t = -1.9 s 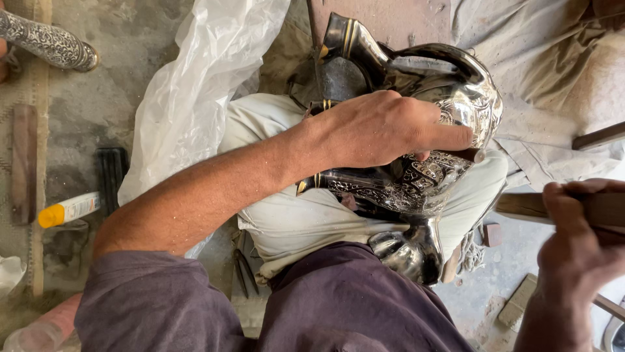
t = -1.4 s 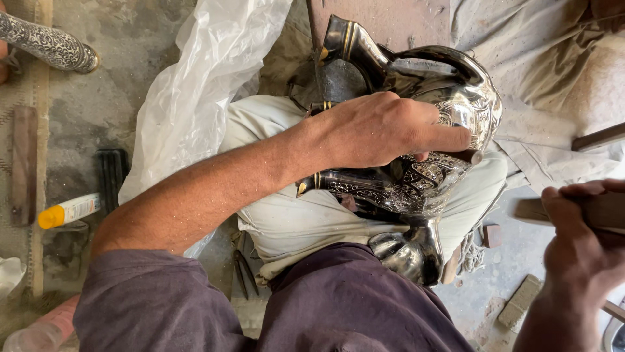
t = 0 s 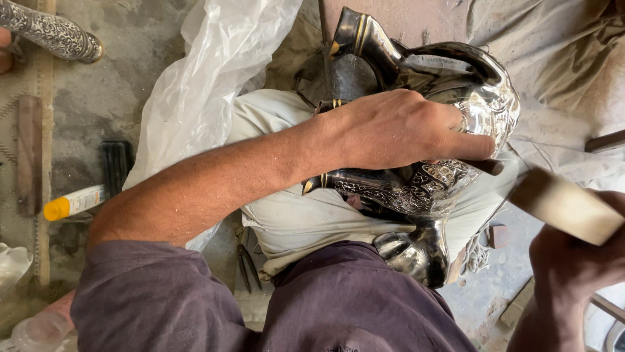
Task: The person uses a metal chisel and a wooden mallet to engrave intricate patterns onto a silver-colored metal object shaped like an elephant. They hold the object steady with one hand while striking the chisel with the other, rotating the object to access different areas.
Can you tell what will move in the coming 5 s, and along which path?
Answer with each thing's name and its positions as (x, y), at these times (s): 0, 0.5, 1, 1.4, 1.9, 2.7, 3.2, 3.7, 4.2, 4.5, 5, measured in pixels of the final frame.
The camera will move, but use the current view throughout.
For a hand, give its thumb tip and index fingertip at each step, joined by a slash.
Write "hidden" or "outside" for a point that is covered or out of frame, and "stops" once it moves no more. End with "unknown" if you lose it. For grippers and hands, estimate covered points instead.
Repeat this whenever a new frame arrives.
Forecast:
small metal chisel: (482, 164) (477, 161) (486, 158) (479, 163) (338, 121) (334, 120) (308, 126) (306, 125) (314, 112) (504, 32) (523, 48)
wooden mallet stick: (568, 207) (550, 186) (564, 244) (481, 196) (457, 219) (448, 222) (451, 219) (454, 218) (469, 250) (422, 266) (472, 241)
left hand: (453, 132)/(499, 138) (455, 124)/(503, 137) (457, 136)/(494, 141) (450, 133)/(484, 139) (359, 132)/(347, 111) (353, 130)/(339, 111) (330, 134)/(312, 115) (328, 132)/(313, 117) (340, 123)/(327, 107) (512, 61)/(500, 47) (537, 73)/(507, 58)
right hand: (569, 205)/(582, 204) (548, 212)/(563, 210) (529, 218)/(563, 222) (469, 211)/(484, 220) (439, 214)/(447, 217) (432, 217)/(437, 222) (431, 220)/(434, 226) (432, 218)/(433, 227) (441, 253)/(455, 268) (410, 260)/(429, 264) (392, 263)/(401, 253)

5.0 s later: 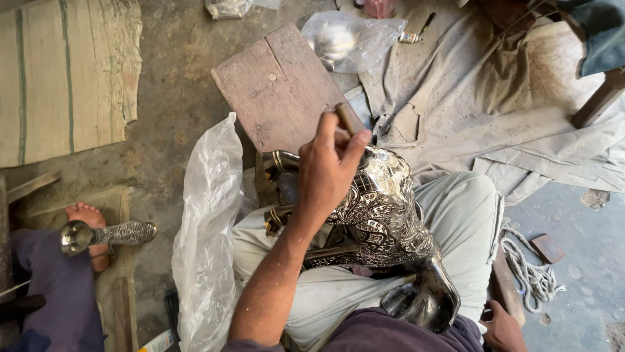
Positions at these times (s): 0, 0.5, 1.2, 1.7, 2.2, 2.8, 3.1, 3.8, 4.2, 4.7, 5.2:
small metal chisel: (350, 122) (365, 120) (364, 121) (367, 124) (368, 127) (366, 125) (368, 125) (369, 127) (363, 128) (365, 127) (369, 130)
wooden mallet stick: (532, 247) (557, 178) (452, 92) (444, 90) (436, 80) (434, 66) (445, 91) (439, 72) (441, 97) (473, 106) (453, 107)
left hand: (366, 129)/(350, 129) (379, 133)/(362, 118) (379, 133)/(365, 122) (383, 139)/(364, 130) (383, 142)/(366, 128) (380, 142)/(364, 129) (380, 143)/(365, 130) (381, 143)/(366, 131) (375, 145)/(363, 131) (381, 144)/(362, 130) (380, 148)/(367, 134)
right hand: (468, 307)/(477, 292) (533, 222)/(570, 219) (491, 89)/(488, 85) (485, 95)/(477, 79) (482, 101)/(474, 93) (473, 102)/(466, 86) (488, 101)/(477, 90) (474, 102)/(466, 81) (478, 111)/(474, 106) (475, 120)/(477, 122) (479, 129)/(481, 124)

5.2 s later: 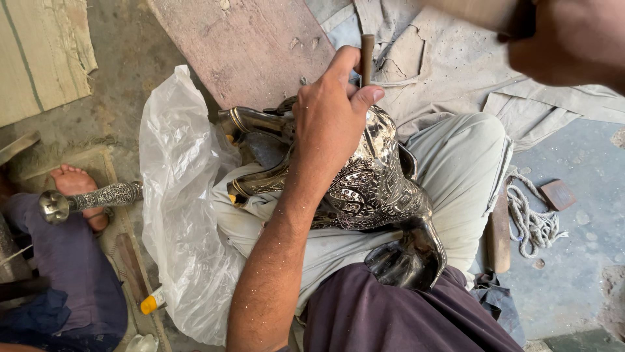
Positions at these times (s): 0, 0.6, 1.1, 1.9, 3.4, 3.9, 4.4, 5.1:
small metal chisel: (367, 63) (373, 63) (376, 62) (381, 73) (384, 80) (396, 82) (396, 87) (394, 89)
wooden mallet stick: (488, 12) (447, 20) (497, 4) (495, 6) (471, 37) (475, 41) (527, 20) (521, 16)
left hand: (381, 88)/(364, 68) (382, 89)/(367, 67) (387, 92)/(372, 70) (390, 100)/(378, 77) (395, 106)/(384, 81) (403, 112)/(388, 84) (401, 114)/(390, 85) (402, 119)/(388, 85)
right hand: (519, 46)/(523, 37) (520, 51)/(511, 23) (485, 58)/outside (497, 66)/(500, 0) (534, 72)/(530, 38) (518, 63)/(523, 19) (512, 74)/(525, 19) (516, 59)/outside

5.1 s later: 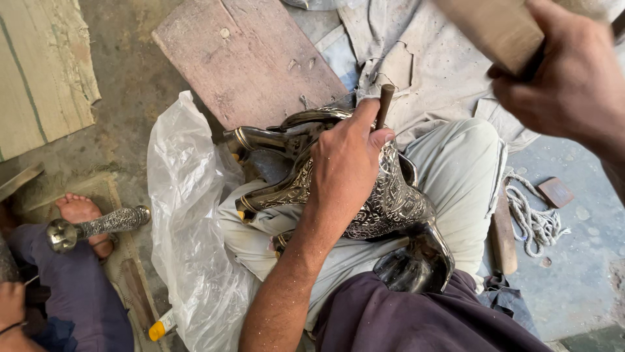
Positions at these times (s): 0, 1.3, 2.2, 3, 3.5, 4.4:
small metal chisel: (384, 107) (379, 112) (387, 123) (382, 129) (384, 126) (383, 144)
wooden mallet stick: (498, 31) (497, 66) (459, 87) (463, 93) (537, 108) (476, 126)
left hand: (393, 134)/(377, 104) (389, 134)/(377, 109) (396, 146)/(381, 122) (392, 150)/(378, 129) (394, 145)/(379, 124) (394, 157)/(384, 131)
right hand: (498, 71)/(506, 13) (502, 83)/(496, 55) (494, 109)/(500, 82) (495, 114)/(505, 82) (500, 148)/(537, 94) (517, 145)/(529, 118)

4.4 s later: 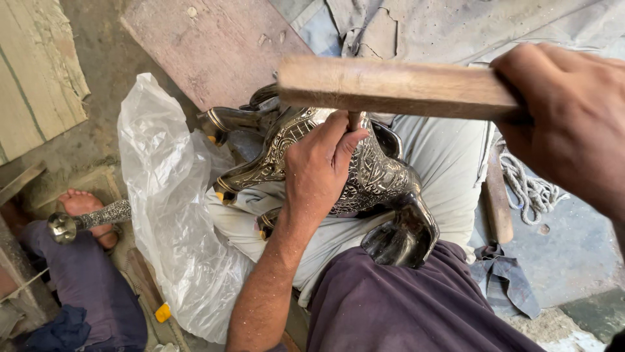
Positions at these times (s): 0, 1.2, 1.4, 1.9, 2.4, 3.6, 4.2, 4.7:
engraved silver metal elephant: (359, 174) (359, 174) (359, 174) (359, 174) (359, 174) (279, 236) (279, 215) (246, 227)
small metal chisel: (353, 121) hidden hidden hidden (259, 225) (195, 182) (217, 187) (208, 231)
wooden mallet stick: (430, 90) (414, 103) (405, 112) (435, 134) (494, 224) stops
left hand: (365, 134)/(354, 108) (361, 143)/(352, 127) (357, 144)/(354, 132) (364, 155)/(360, 150) (264, 226)/(260, 224) (200, 193)/(192, 190) (222, 194)/(214, 195) (214, 227)/(217, 217)
right hand: (496, 109)/(504, 77) (484, 127)/(503, 92) (480, 124)/(492, 96) (505, 137)/(514, 128) (493, 166)/(507, 160) (342, 250)/(347, 252) (361, 218)/(360, 224) (504, 184)/(521, 177)

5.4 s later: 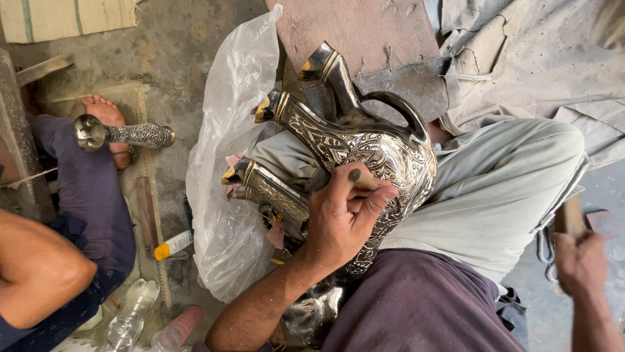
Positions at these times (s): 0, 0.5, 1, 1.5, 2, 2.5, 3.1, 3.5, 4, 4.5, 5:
small metal chisel: (369, 182) (374, 193) (375, 192) (382, 188) (403, 185) (421, 191) (444, 201) (441, 211) (453, 232) (372, 177) (367, 201)
wooden mallet stick: (572, 227) (598, 75) (492, 157) (504, 142) (544, 140) (596, 144) (572, 189) (532, 213) (531, 253) (580, 219) (568, 147)
left hand: (389, 192)/(377, 178) (389, 200)/(382, 181) (390, 201)/(380, 182) (397, 201)/(386, 181) (411, 203)/(407, 178) (418, 213)/(425, 180) (420, 216)/(451, 183) (408, 207)/(456, 193) (412, 213)/(460, 217) (388, 191)/(381, 165) (385, 205)/(370, 186)
right hand: (564, 233)/(578, 236) (574, 148)/(622, 79) (559, 144)/(522, 86) (558, 155)/(537, 96) (568, 164)/(574, 106) (584, 179)/(576, 151) (561, 206)/(568, 182) (540, 215)/(557, 203) (511, 236)/(540, 229) (515, 237)/(541, 234) (547, 180)/(576, 146)

